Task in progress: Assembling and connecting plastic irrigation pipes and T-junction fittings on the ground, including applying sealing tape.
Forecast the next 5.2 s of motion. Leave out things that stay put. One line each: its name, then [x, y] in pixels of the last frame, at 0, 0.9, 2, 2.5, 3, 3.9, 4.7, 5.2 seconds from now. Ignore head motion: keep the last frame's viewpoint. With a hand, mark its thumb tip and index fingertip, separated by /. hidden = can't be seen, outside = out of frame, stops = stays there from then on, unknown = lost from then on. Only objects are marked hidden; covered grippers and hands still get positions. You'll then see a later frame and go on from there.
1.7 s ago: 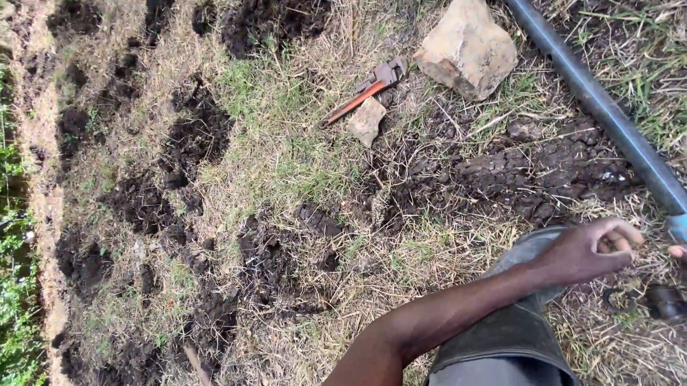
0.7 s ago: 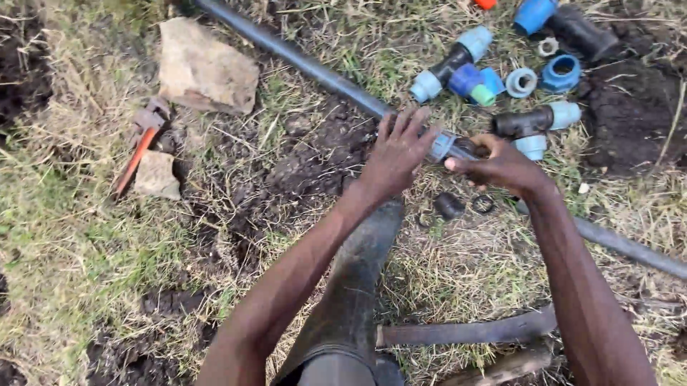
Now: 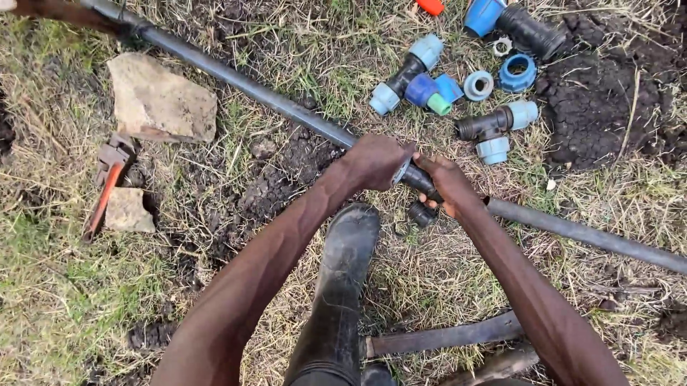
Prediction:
black pipe with blue stripe: [247, 86] [242, 87] [245, 85] [244, 82] [238, 90] [221, 77] [247, 84] [246, 80]
black T-fitting with one blue nut: [416, 177] [419, 166] [419, 164] [419, 163] [408, 166] [397, 163] [403, 148] [402, 152]
left hand: [379, 171]/[395, 158] [386, 173]/[406, 156] [388, 160]/[404, 146] [386, 171]/[405, 148] [365, 166]/[381, 141] [370, 159]/[369, 155] [366, 149]/[329, 116] [344, 173]/[328, 140]
right hand: [418, 158]/[422, 171] [411, 155]/[424, 163] [416, 181]/[428, 148] [414, 184]/[430, 147] [395, 187]/[422, 137] [384, 186]/[387, 172] [390, 175]/[388, 143] [392, 175]/[389, 148]

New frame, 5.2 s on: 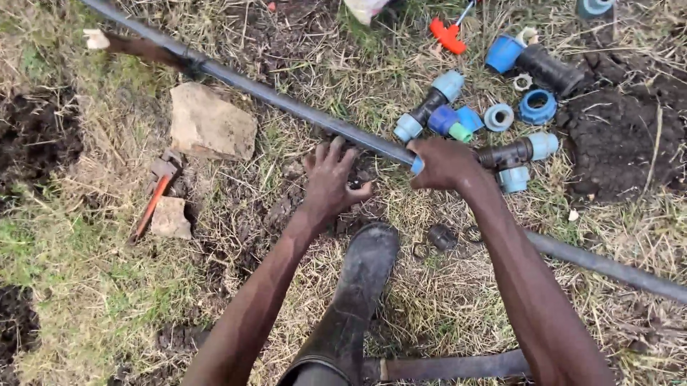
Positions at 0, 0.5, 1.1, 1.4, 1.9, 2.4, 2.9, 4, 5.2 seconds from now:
black pipe with blue stripe: [284, 102] [290, 108] [286, 99] [285, 102] [276, 101] [276, 101] [281, 99] [303, 108] [358, 128]
black T-fitting with one blue nut: [426, 168] [422, 174] [425, 172] [444, 189] [441, 190] [434, 177] [441, 185] [444, 181] [445, 180]
left hand: [369, 188]/[355, 156] [355, 177]/[338, 153] [296, 201]/[272, 173] [278, 170]/[276, 148] [388, 173]/[388, 170] [395, 172]/[389, 167] [391, 172]/[384, 166] [428, 201]/[436, 173] [430, 196]/[445, 162]
right hand: [416, 190]/[414, 165] [411, 192]/[405, 172] [416, 192]/[408, 156] [416, 203]/[413, 183] [409, 209]/[412, 188] [425, 181]/[419, 156] [414, 198]/[413, 180] [458, 205]/[467, 165] [461, 199]/[473, 161]

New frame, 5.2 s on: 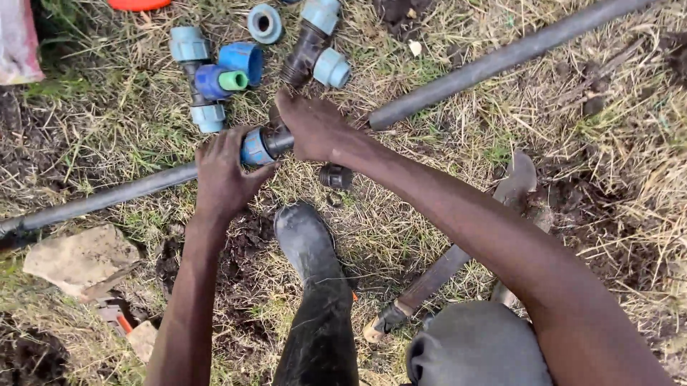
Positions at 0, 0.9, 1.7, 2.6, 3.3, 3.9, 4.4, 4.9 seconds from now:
black pipe with blue stripe: [123, 193] [104, 197] [95, 202] [111, 194] [108, 196] [106, 197] [111, 199] [108, 203]
left hand: [275, 169]/[254, 129] [268, 153]/[259, 128] [273, 160]/[261, 138] [269, 155]/[260, 134] [270, 154]/[261, 141] [268, 158]/[258, 144] [274, 162]/[256, 126] [253, 180]/[232, 152]
right hand: [307, 143]/[283, 100] [308, 134]/[277, 102] [246, 128]/[266, 120] [249, 115]/[279, 129] [252, 119]/[283, 133] [247, 118]/[278, 130] [258, 121]/[285, 121] [319, 189]/[320, 150]

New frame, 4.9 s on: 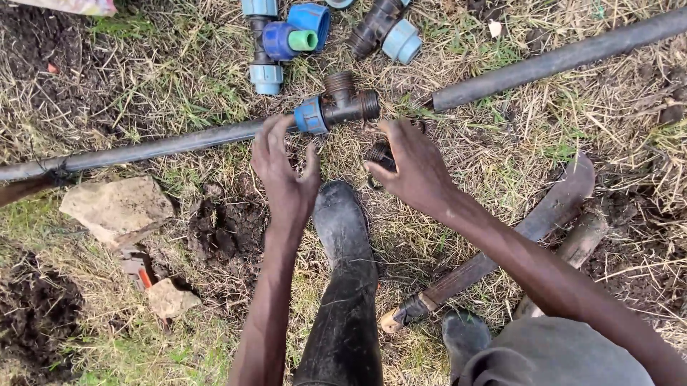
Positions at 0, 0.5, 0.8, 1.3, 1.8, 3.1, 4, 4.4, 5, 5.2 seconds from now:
black pipe with blue stripe: [161, 147] [161, 147] [161, 147] [161, 147] [161, 147] [161, 147] [161, 147] [199, 139] stops
short black threaded adapter: [381, 157] [409, 165] [412, 167] [402, 170] stops
thick black rubber seal ring: hidden [406, 132] [406, 132] [409, 131] [420, 130] [401, 121] [381, 100] [389, 99] [383, 105] [379, 104]
thin black O-ring: [375, 181] [375, 181] [375, 181] [375, 181] [372, 184] [368, 172] [355, 161] hidden hidden hidden
left hand: [306, 147]/[294, 114] [352, 189]/[349, 174] [352, 189]/[351, 179] [355, 188]/[355, 181] [375, 195]/[373, 188] [360, 186]/[364, 163] [344, 140]/[358, 130] [341, 106]/[351, 114] [342, 106]/[352, 125] [342, 105]/[351, 125]
right hand: [371, 166]/[379, 125] [401, 185]/[407, 153] [405, 189]/[409, 158] [412, 143]/[414, 129] [426, 142]/[431, 128] [405, 134]/[410, 113] [384, 101]/[377, 91] [398, 98]/[391, 84] [392, 115]/[389, 90] [389, 115]/[384, 95]

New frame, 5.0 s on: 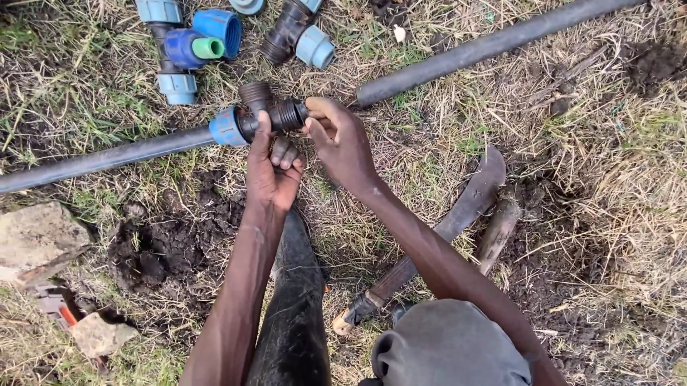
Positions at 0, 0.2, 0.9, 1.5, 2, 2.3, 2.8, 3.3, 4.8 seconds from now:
black pipe with blue stripe: [107, 158] [107, 158] [102, 163] [96, 162] [92, 162] [91, 161] [98, 167] [107, 170] [108, 166]
thick black rubber seal ring: [303, 112] [299, 111] [302, 114] [306, 113] [302, 113] [317, 106] [241, 80] [226, 92] [238, 91]
left hand: [258, 115]/[272, 133] [258, 114]/[271, 133] [267, 118]/[276, 138] [267, 118]/[277, 141] [267, 113]/[283, 131] [241, 109]/[269, 123] [244, 122]/[269, 113] [242, 126]/[260, 133] [253, 120]/[273, 125]
right hand: [313, 121]/[307, 97] [310, 121]/[304, 101] [310, 127]/[298, 114] [290, 131]/[300, 113] [306, 115]/[301, 110] [326, 102]/[316, 107] [231, 74]/[232, 79] [235, 94]/[231, 92] [215, 84]/[239, 100]

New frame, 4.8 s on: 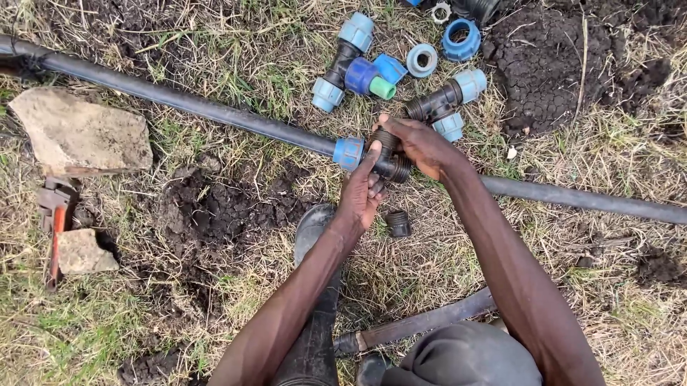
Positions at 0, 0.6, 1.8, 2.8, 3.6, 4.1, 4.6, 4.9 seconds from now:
black pipe with blue stripe: [188, 103] [186, 104] [190, 104] [190, 101] [197, 103] [211, 106] stops
short black threaded adapter: [398, 224] [398, 224] [398, 224] [398, 224] [398, 224] [398, 224] [411, 220] [425, 224]
thin black O-ring: hidden hidden hidden hidden hidden [390, 200] [387, 209] [415, 227]
left hand: [375, 154]/[380, 162] [376, 151]/[375, 169] [378, 152]/[380, 165] [377, 146]/[386, 154] [364, 147]/[376, 160] [398, 192]/[395, 182] [380, 205]/[388, 191] [408, 229]/[414, 217]
right hand: [381, 120]/[371, 132] [390, 118]/[375, 123] [374, 127]/[368, 140] [394, 138]/[382, 124] [402, 173]/[408, 148] [446, 226]/[451, 224] [412, 242]/[425, 219] [434, 247]/[441, 225]

